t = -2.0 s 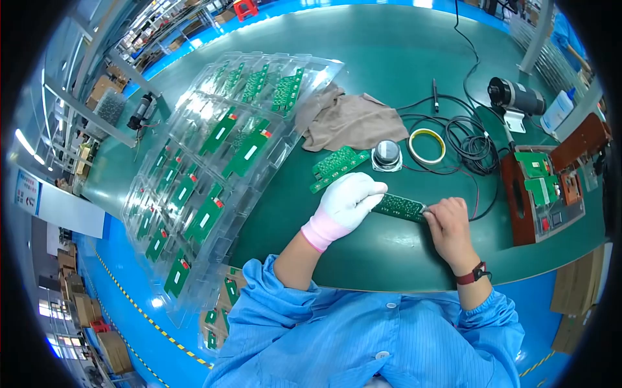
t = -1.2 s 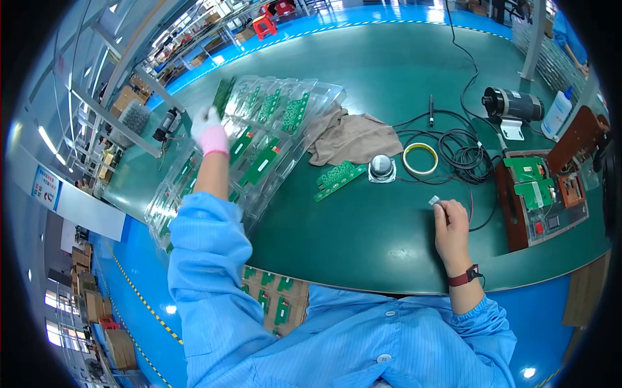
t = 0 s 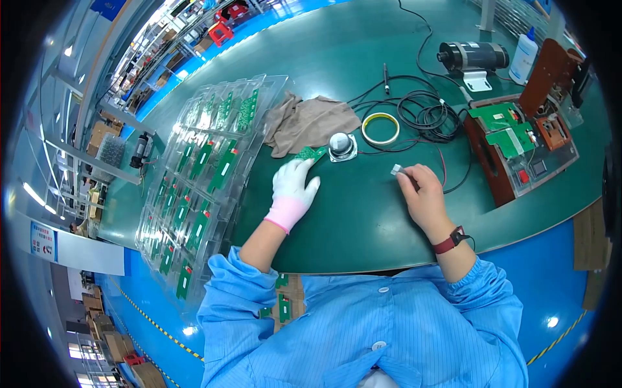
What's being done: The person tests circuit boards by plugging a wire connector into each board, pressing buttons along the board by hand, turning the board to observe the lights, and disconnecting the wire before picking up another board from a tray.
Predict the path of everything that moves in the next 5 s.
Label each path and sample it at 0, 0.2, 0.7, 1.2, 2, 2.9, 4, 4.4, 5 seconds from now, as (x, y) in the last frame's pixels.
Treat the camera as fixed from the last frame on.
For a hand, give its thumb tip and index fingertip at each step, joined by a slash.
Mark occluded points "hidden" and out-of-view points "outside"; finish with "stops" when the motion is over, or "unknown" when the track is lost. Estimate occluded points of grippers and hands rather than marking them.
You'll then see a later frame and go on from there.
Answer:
green LED circuit board: (305, 159) (312, 189) (348, 193) (366, 193) (368, 194) (366, 187) (359, 188) stops
white connector with red and black wires: (397, 170) (394, 172) (387, 181) (386, 183) (382, 185) (390, 179) (383, 179) stops
left hand: (315, 179)/(310, 161) (317, 200)/(303, 176) (356, 206)/(349, 173) (374, 206)/(369, 173) (374, 209)/(370, 175) (340, 181)/(342, 175) (335, 179)/(337, 178) stops
right hand: (400, 177)/(403, 178) (397, 178)/(400, 180) (389, 188)/(394, 187) (386, 190)/(390, 190) (389, 185)/(393, 188) (394, 178)/(396, 181) (509, 185)/(523, 169) (512, 190)/(526, 174) (386, 198)/(389, 174)

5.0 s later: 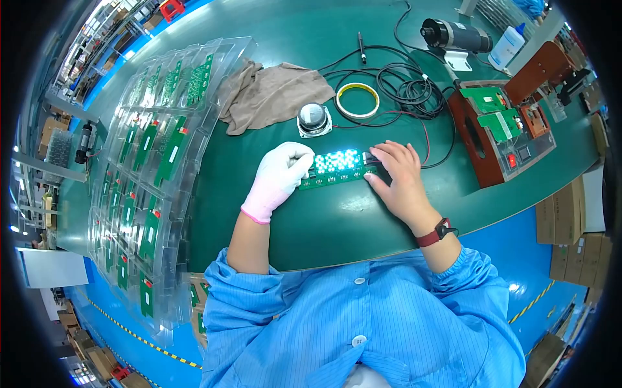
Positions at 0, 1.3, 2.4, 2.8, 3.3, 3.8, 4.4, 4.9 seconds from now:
green LED circuit board: (337, 168) (350, 187) (350, 189) (350, 188) (350, 188) (344, 168) stops
white connector with red and black wires: (367, 158) (375, 178) (375, 179) (375, 179) (374, 179) (375, 158) stops
left hand: (310, 158)/(313, 156) (327, 212)/(325, 202) (328, 213)/(326, 203) (328, 213)/(326, 203) (327, 210)/(327, 201) (316, 160)/(315, 163) stops
right hand: (369, 179)/(373, 152) (381, 179)/(384, 172) (381, 180)/(385, 173) (382, 180)/(385, 172) (383, 180)/(386, 172) (377, 174)/(381, 155) stops

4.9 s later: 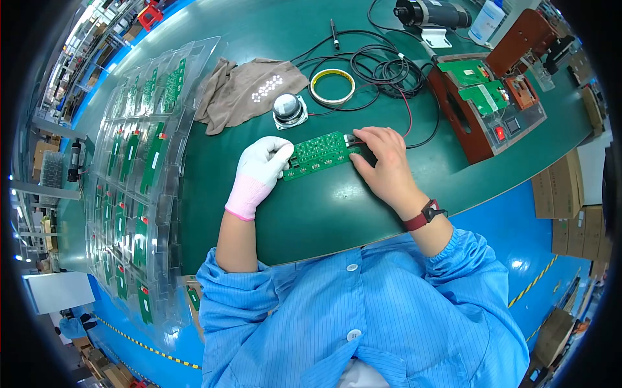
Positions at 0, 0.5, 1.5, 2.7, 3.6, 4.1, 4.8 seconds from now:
right hand: (355, 157)/(357, 133) (359, 155)/(359, 136) (311, 200)/(302, 173) (304, 196)/(300, 170) (312, 195)/(311, 167) stops

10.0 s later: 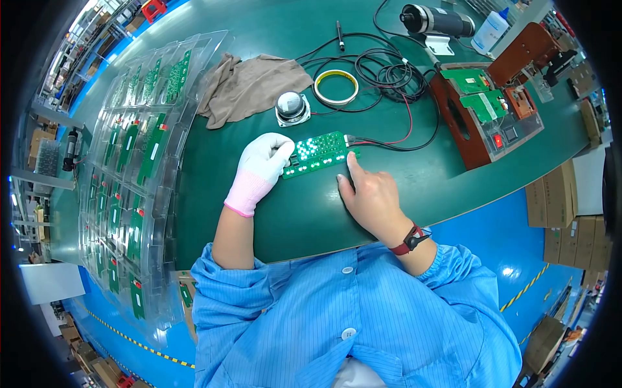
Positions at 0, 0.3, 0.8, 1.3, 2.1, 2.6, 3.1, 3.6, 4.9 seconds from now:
right hand: (342, 179)/(351, 155) (316, 196)/(318, 163) (297, 202)/(289, 175) (294, 202)/(290, 174) (293, 202)/(289, 174) (296, 202)/(290, 172) (325, 194)/(328, 162) (326, 193)/(329, 164) (482, 150)/(500, 135)

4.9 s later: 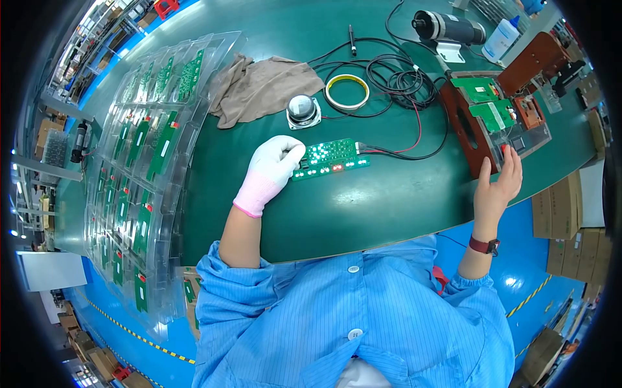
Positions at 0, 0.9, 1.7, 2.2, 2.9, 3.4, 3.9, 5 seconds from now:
green LED circuit board: (329, 158) (329, 161) (246, 31) (107, 101) (110, 129) stops
white connector with red and black wires: (359, 147) (363, 158) (378, 137) (376, 137) (376, 134) (377, 131) stops
green LED circuit board: (131, 87) (131, 87) (131, 87) (131, 87) (131, 87) (136, 83) (121, 64) (143, 73)
left hand: (302, 149)/(302, 151) (307, 154)/(307, 151) (215, 60)/(218, 58) (97, 113)/(97, 113) (107, 127)/(108, 128) (142, 83)/(136, 80) (131, 65)/(116, 68) (155, 70)/(138, 77)
right hand: (489, 159)/(507, 145) (367, 162)/(370, 163) (383, 144)/(387, 151) (381, 143)/(384, 147) (381, 141)/(387, 148) (383, 140)/(387, 145) stops

